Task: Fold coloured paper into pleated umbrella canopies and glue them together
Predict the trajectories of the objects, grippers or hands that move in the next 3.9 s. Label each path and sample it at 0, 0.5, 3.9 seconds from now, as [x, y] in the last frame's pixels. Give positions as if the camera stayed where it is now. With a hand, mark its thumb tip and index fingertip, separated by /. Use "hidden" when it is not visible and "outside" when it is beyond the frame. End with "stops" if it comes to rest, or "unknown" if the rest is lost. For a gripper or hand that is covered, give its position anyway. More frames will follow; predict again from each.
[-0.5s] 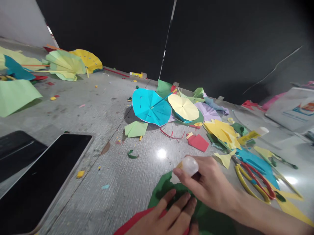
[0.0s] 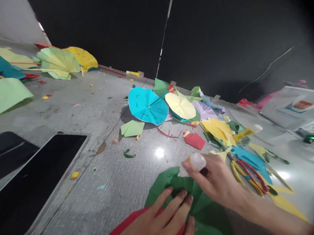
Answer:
small white glue bottle: [194, 163] [216, 169] [195, 162]
dark green pleated paper circle: [188, 204] [188, 204] [164, 194]
left hand: [184, 225]/[192, 216] [186, 234]/[192, 219] [172, 217]/[176, 203]
right hand: [183, 164]/[200, 176] [203, 167]/[220, 184] [185, 163]/[200, 177]

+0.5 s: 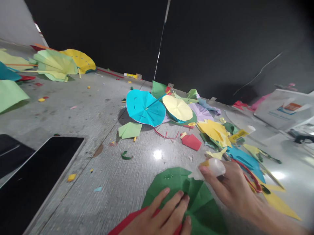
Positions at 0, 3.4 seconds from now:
small white glue bottle: [211, 169] [191, 163]
dark green pleated paper circle: [185, 204] [161, 195]
left hand: [182, 234]/[188, 219] [169, 218]/[173, 204]
right hand: [199, 167]/[214, 184] [181, 163]/[196, 177]

